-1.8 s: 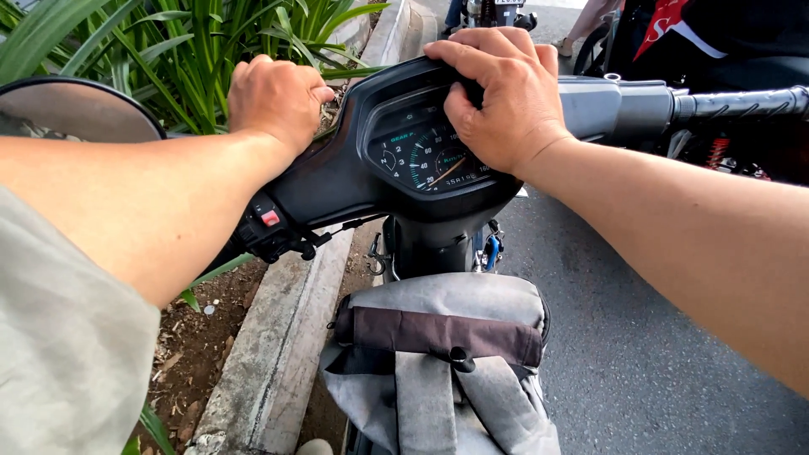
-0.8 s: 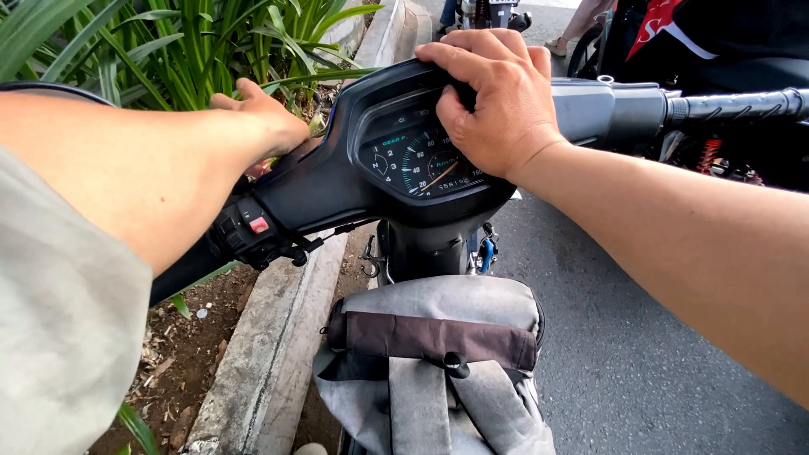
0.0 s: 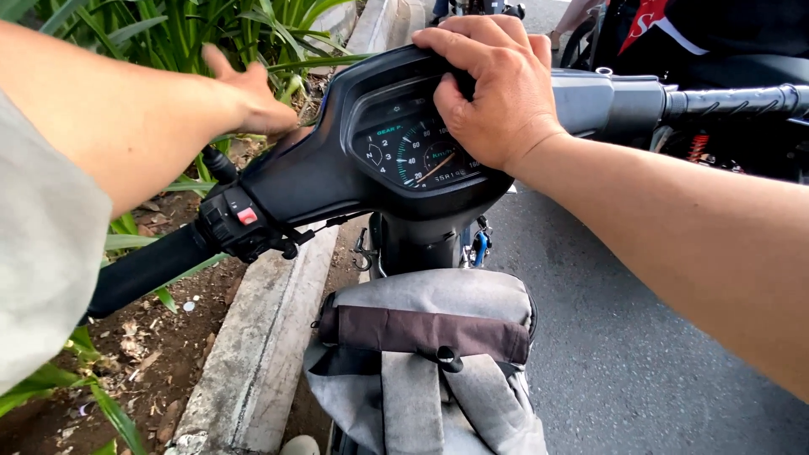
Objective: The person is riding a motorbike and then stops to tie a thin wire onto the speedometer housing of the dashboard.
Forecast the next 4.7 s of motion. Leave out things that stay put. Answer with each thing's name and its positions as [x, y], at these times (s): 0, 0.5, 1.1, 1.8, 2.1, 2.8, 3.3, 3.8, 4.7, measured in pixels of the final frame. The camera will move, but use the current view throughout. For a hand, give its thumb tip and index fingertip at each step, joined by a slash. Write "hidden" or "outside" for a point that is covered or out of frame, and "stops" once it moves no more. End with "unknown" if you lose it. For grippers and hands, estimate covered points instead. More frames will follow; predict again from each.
small pale plant strip: hidden hidden hidden [278, 64] [238, 46] [289, 122] [281, 130] [296, 119] [374, 98]
left hand: [280, 130]/[245, 68] [238, 99]/[222, 108] [296, 145]/[259, 131] [283, 80]/[273, 84] [240, 58]/[246, 70] [264, 117]/[279, 122] [257, 142]/[277, 144] [255, 123]/[272, 129] [354, 106]/[350, 104]
right hand: [450, 84]/[420, 42] [458, 79]/[419, 40] [461, 80]/[432, 45] [460, 85]/[429, 47] [463, 84]/[431, 44] [319, 118]/[307, 70] [288, 123]/[291, 135] [310, 120]/[314, 142] [403, 95]/[391, 109]

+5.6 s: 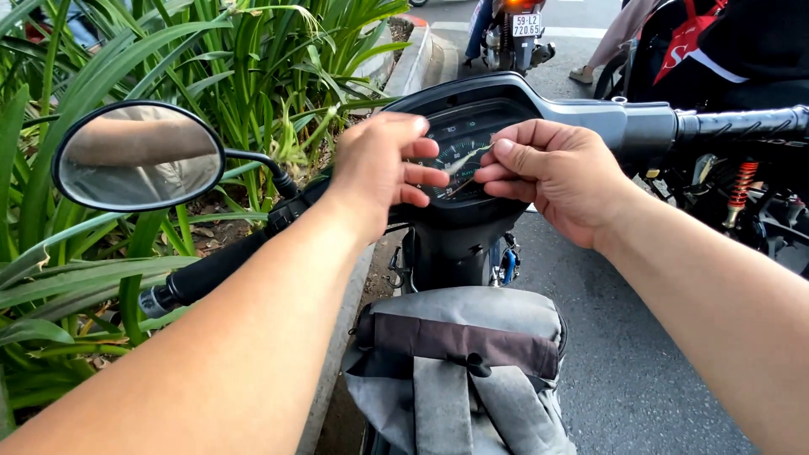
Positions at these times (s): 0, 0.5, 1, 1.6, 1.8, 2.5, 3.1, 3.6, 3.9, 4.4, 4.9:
small pale plant strip: [468, 157] [464, 162] [489, 151] [479, 157] [482, 157] [471, 152] [475, 152] [490, 150] [474, 153] [481, 148] [481, 151]
left hand: [419, 120]/[425, 126] [477, 134]/[474, 148] [482, 160]/[475, 174] [472, 134]/[468, 141] [479, 154]/[472, 173] [460, 144]/[460, 167] [489, 151]/[482, 149] [429, 126]/[439, 138] [462, 139]/[467, 153] [458, 135]/[462, 145] [475, 139]/[476, 147]
right hand: [504, 140]/[494, 143] [511, 137]/[502, 135] [504, 145]/[493, 151] [508, 134]/[500, 148] [499, 144]/[490, 154] [497, 139]/[488, 140] [492, 153]/[482, 163] [501, 146]/[493, 155] [488, 159]/[480, 164] [499, 148]/[494, 160] [491, 156]/[486, 168]

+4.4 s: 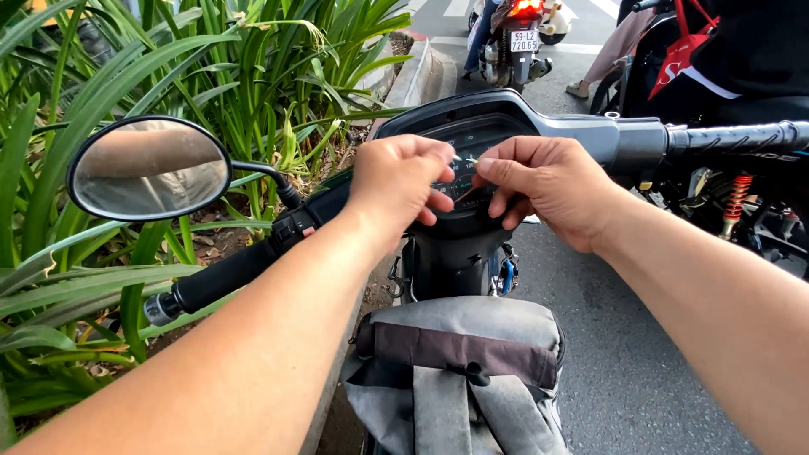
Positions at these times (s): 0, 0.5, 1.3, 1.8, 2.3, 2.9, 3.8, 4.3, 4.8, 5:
left hand: [448, 149]/[452, 159] [464, 153]/[465, 160] [458, 159]/[455, 177] [455, 156]/[455, 172] [450, 156]/[451, 169] [464, 165]/[463, 183] [465, 174]/[462, 183] [467, 172]/[463, 189] [470, 176]/[463, 194] [453, 167]/[451, 185]
right hand: [487, 161]/[483, 173] [480, 169]/[476, 180] [477, 177]/[472, 183] [481, 168]/[474, 169] [482, 165]/[482, 178] [476, 173]/[470, 178] [481, 175]/[479, 184] [476, 177]/[465, 179] [474, 176]/[474, 189] [482, 172]/[484, 184]

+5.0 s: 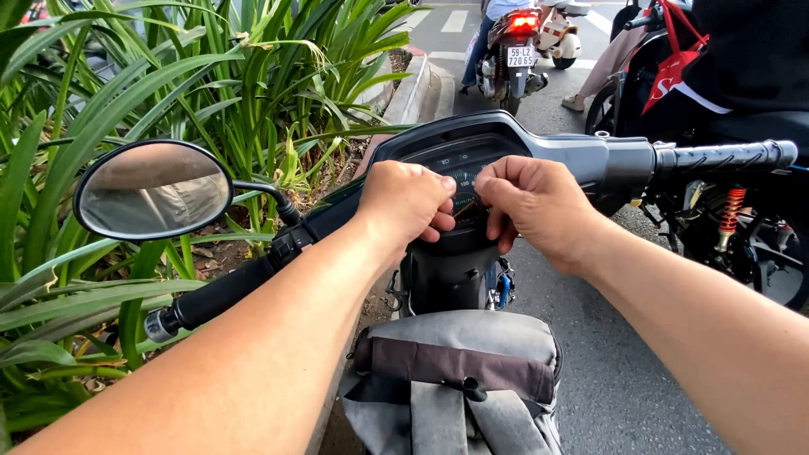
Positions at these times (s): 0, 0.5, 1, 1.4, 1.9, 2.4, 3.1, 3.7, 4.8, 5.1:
thin green plant stem: hidden hidden hidden hidden hidden hidden hidden [322, 153] [452, 91] [437, 140]
left hand: [453, 180]/[450, 198] [468, 186]/[464, 200] [460, 166]/[450, 190] [309, 132]/[256, 110] [285, 120]/[286, 130] [258, 82]/[267, 91] [263, 80]/[269, 89] [270, 84]/[277, 92] [351, 77]/[355, 61] [435, 117]/[436, 125]
right hand: [480, 185]/[483, 197] [470, 192]/[461, 197] [470, 176]/[473, 189] [453, 202]/[446, 204] [449, 210]/[453, 208] [442, 193]/[443, 200] [318, 146]/[329, 136] [320, 142]/[328, 148] [460, 110]/[451, 114] [449, 139]/[442, 147]

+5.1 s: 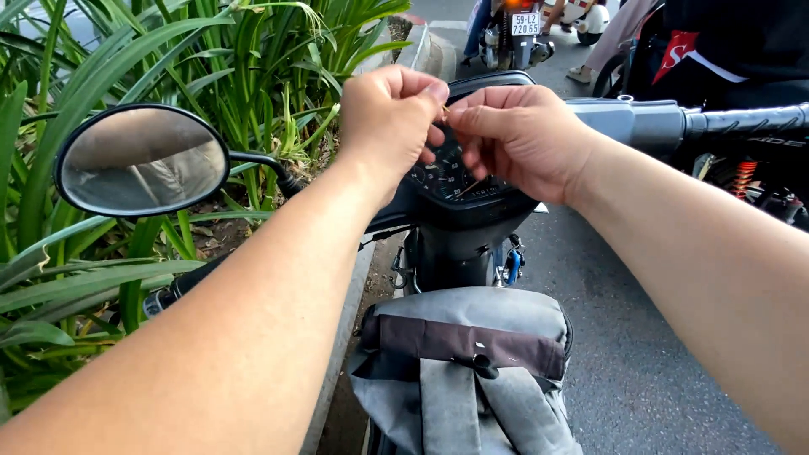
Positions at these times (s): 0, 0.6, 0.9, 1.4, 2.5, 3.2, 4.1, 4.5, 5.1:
thin green plant stem: [445, 111] [459, 110] [459, 109] [458, 119] [456, 128] [466, 132] [474, 146] [480, 146] [478, 139]
left hand: [444, 87]/[444, 96] [429, 81]/[434, 92] [427, 79]/[433, 92] [433, 87]/[435, 100] [438, 93]/[438, 107] [449, 93]/[459, 116] [466, 143]/[462, 153] [466, 144]/[463, 152] [464, 136]/[462, 145]
right hand: [458, 110]/[451, 119] [509, 120]/[496, 135] [485, 157]/[512, 147] [498, 164]/[472, 147] [488, 150]/[491, 166] [484, 147]/[481, 158] [488, 148]/[489, 159] [486, 158]/[478, 144] [500, 135]/[501, 151]

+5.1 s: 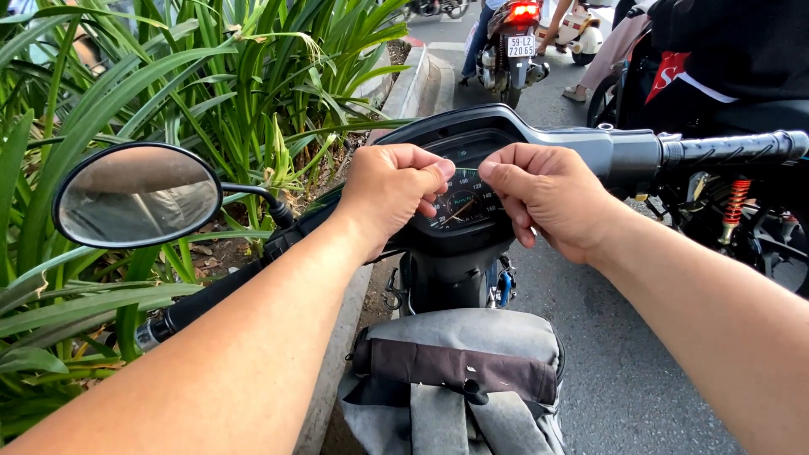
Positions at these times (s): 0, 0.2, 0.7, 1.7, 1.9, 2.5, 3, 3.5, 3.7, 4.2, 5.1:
left hand: [452, 165]/[451, 173] [442, 156]/[443, 166] [463, 157]/[456, 170] [465, 168]/[459, 177] [452, 156]/[450, 170] [463, 160]/[457, 174] [464, 162]/[456, 174] [466, 166]/[459, 178] [460, 169]/[454, 178] [467, 139]/[458, 166] [462, 172]/[449, 180]
right hand: [487, 165]/[488, 179] [491, 166]/[491, 180] [489, 180]/[477, 179] [487, 181]/[483, 192] [491, 182]/[490, 190] [480, 175]/[474, 183] [483, 175]/[482, 183] [485, 172]/[483, 184] [485, 174]/[486, 187] [481, 173]/[482, 187] [468, 177]/[461, 181]

